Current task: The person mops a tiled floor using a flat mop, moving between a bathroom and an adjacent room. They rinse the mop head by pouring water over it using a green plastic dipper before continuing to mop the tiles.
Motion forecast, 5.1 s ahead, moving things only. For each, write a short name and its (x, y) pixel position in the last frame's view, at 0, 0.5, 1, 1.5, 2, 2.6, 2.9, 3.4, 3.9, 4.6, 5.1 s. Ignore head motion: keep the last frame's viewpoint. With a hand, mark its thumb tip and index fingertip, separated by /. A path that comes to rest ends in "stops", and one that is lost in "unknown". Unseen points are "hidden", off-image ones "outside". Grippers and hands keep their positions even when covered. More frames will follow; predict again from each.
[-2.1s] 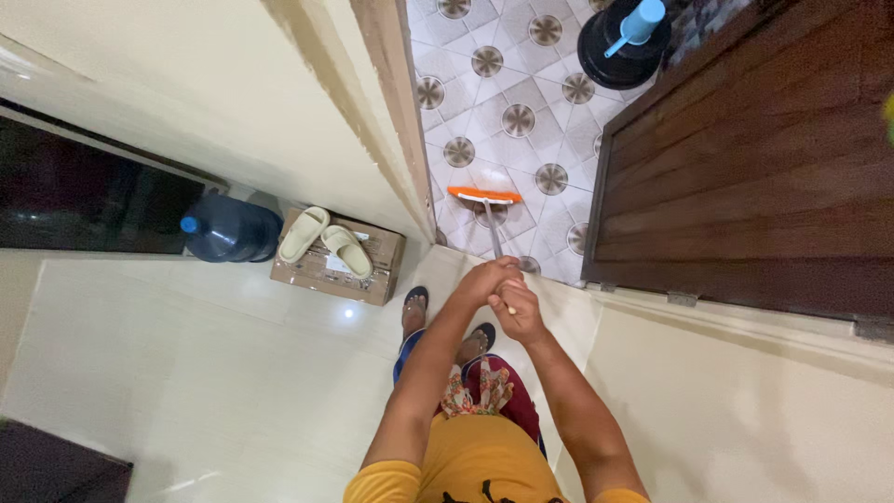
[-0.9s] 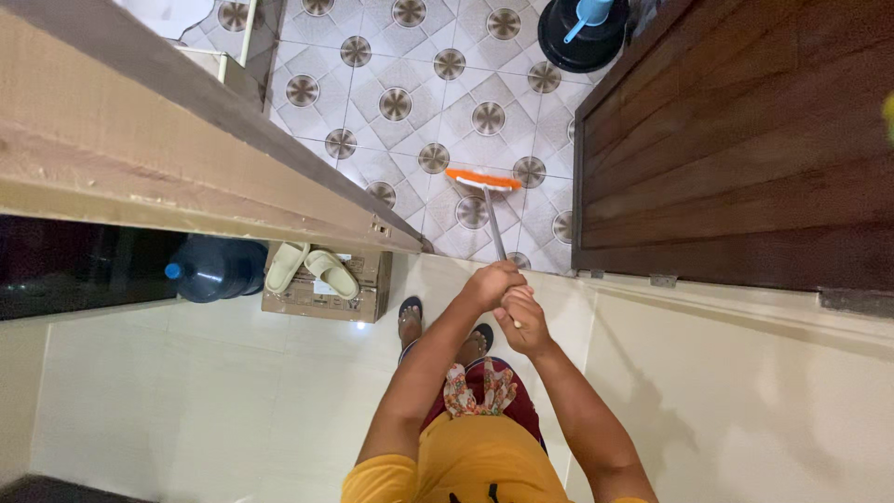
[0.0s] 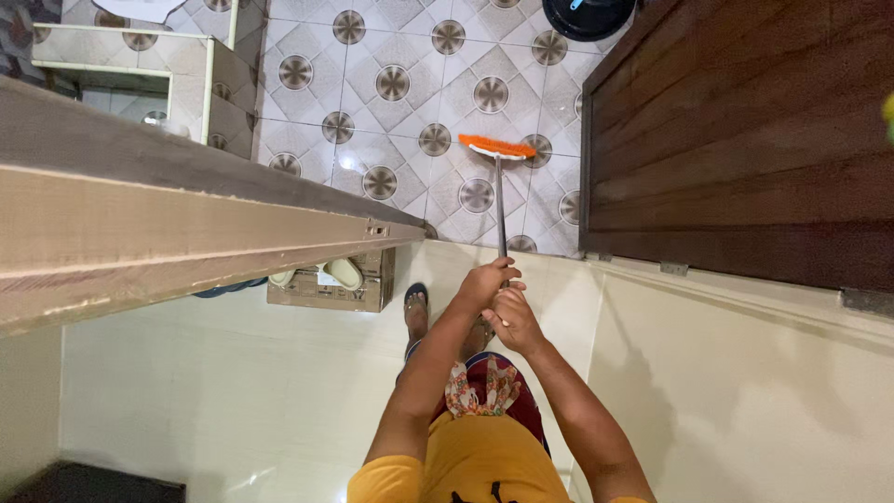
orange broom with long handle: (497, 155) (496, 221) (506, 140) (500, 233) (496, 240) (473, 129) (468, 124) (480, 61) (451, 17) (435, 148) (421, 48)
left hand: (511, 291)/(518, 276) (528, 302)/(539, 286) (510, 282)/(518, 271) (516, 316)/(531, 300) (524, 315)/(536, 301) (516, 275)/(518, 266) (527, 249)/(523, 243) (521, 189)/(524, 185) (546, 122)/(536, 120) (496, 92)/(476, 114) (489, 58)/(465, 82)
right hand: (482, 310)/(495, 315) (504, 303)/(512, 316) (481, 312)/(492, 314) (496, 316)/(510, 327) (498, 319)/(512, 331) (481, 303)/(495, 307) (505, 257)/(519, 272) (497, 198)/(509, 203) (553, 150)/(558, 103) (468, 167)/(461, 153) (449, 104)/(450, 93)

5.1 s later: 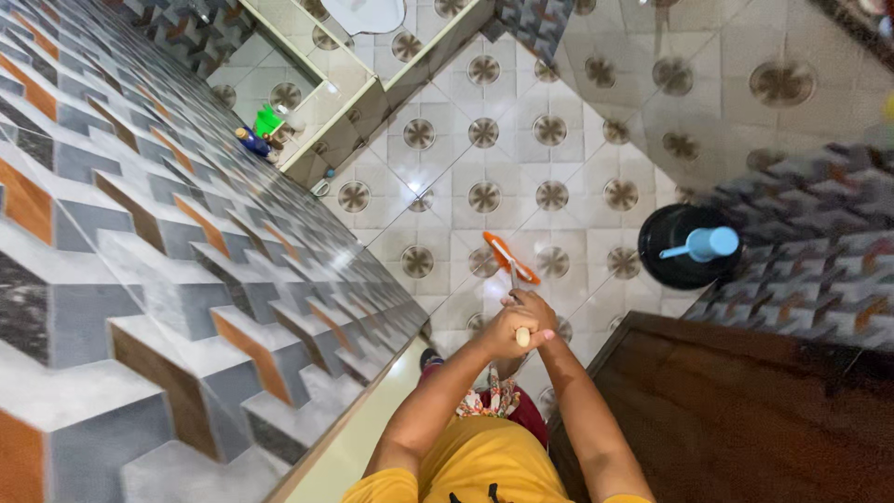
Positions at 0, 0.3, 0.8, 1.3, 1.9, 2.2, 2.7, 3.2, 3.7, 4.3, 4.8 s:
orange broom with long handle: (511, 263) (510, 265) (500, 227) (513, 151) (479, 161) (533, 29) (522, 102) (514, 114) (534, 61) (496, 143) (503, 58)
left hand: (550, 337)/(520, 337) (595, 300)/(570, 304) (572, 233)/(561, 241) (546, 198)/(526, 208) (573, 116)/(553, 137) (588, 122)/(572, 130) (602, 72)/(585, 81) (589, 88)/(571, 107) (591, 84)/(571, 100) (574, 125)/(561, 141) (578, 110)/(566, 125)
right hand: (504, 305)/(512, 293) (539, 300)/(532, 293) (523, 249)/(522, 238) (505, 206)/(508, 205) (513, 148)/(507, 142) (540, 131)/(537, 125) (541, 141)/(532, 136) (527, 144)/(528, 141) (542, 134)/(530, 128) (528, 169)/(520, 168) (528, 139)/(524, 136)

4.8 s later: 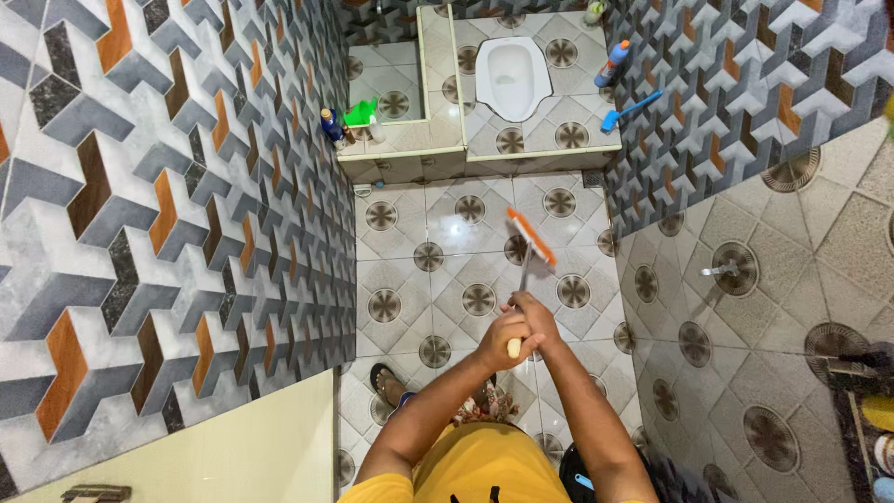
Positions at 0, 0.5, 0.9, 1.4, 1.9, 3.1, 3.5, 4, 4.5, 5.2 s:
orange broom with long handle: (529, 239) (434, 308) (489, 243) (422, 238) (461, 207) (413, 305) (385, 405) outside outside outside
left hand: (541, 338)/(524, 340) (515, 331)/(495, 329) (486, 306)/(463, 307) (475, 257)/(457, 264) (539, 234)/(515, 239) (482, 288)/(472, 296) (445, 379)/(440, 390) (394, 465)/(398, 470) (336, 480)/(345, 487) outside
right hand: (508, 310)/(509, 304) (464, 315)/(467, 317) (462, 288)/(468, 286) (435, 273)/(435, 260) (488, 236)/(485, 228) (449, 309)/(449, 310) (421, 398)/(413, 398) (406, 475)/(396, 476) (378, 477)/(366, 485) outside

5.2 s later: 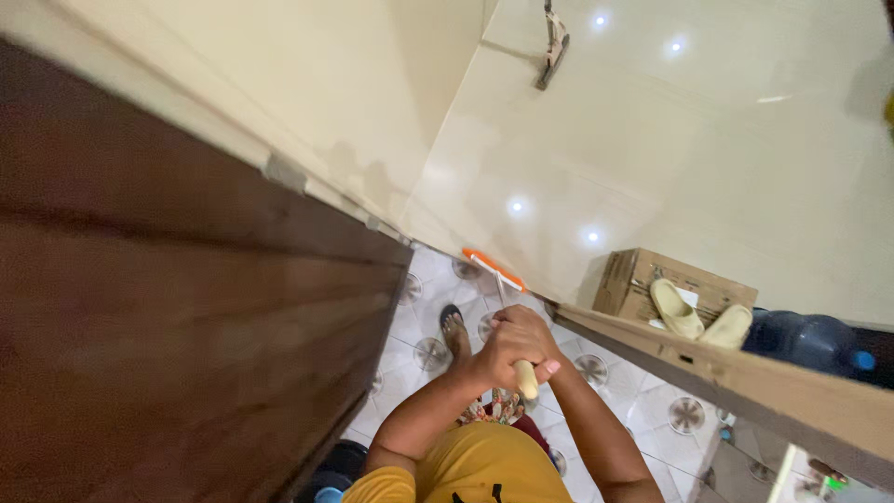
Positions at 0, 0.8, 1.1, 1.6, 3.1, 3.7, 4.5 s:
orange broom with long handle: (496, 272) (550, 124) (576, 103) (622, 62) (821, 166) (788, 207) (765, 213)
left hand: (556, 363)/(535, 366) (611, 188)/(596, 194) (670, 165)/(646, 164) (717, 92)/(681, 108) (852, 183)/(831, 171) (795, 211)/(786, 196) (816, 273)/(801, 260)
right hand: (496, 332)/(499, 326) (535, 192)/(537, 189) (583, 152)/(582, 154) (594, 140)/(593, 150) (741, 177)/(728, 166) (714, 187)/(720, 188) (683, 220)/(689, 220)

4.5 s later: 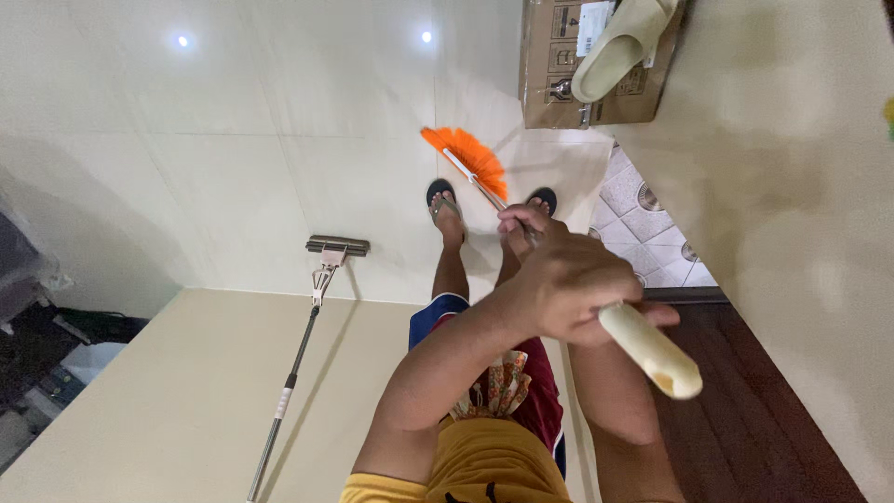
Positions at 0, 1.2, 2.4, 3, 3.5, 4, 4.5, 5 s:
orange broom with long handle: (474, 177) (225, 390) outside outside outside outside outside outside
left hand: (669, 331)/(625, 307) (251, 398)/(259, 406) outside outside outside outside outside outside
right hand: (508, 223)/(506, 216) (303, 332)/(299, 324) (16, 285)/(6, 274) outside outside outside outside outside

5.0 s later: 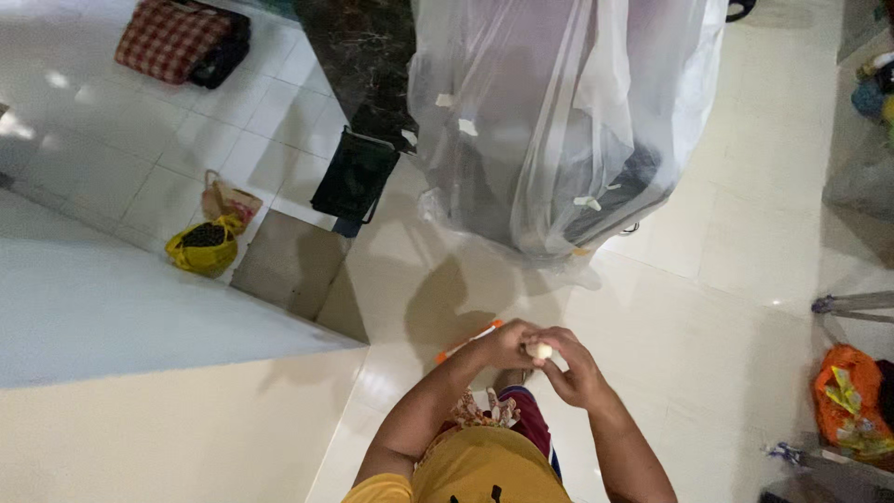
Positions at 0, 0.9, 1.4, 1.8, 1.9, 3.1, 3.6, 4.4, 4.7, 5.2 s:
orange broom with long handle: (489, 333) (501, 229) (527, 185) (527, 181) (532, 179) (622, 307) hidden hidden hidden hidden
left hand: (545, 367)/(543, 353) (573, 184)/(571, 172) (551, 160)/(546, 129) (537, 176)/(527, 137) (534, 178)/(523, 138) (668, 472)/(670, 474) outside outside outside outside
right hand: (534, 363)/(534, 339) (572, 169)/(578, 149) (558, 169)/(574, 145) (569, 225)/(587, 209) (572, 235)/(591, 221) outside outside outside outside outside

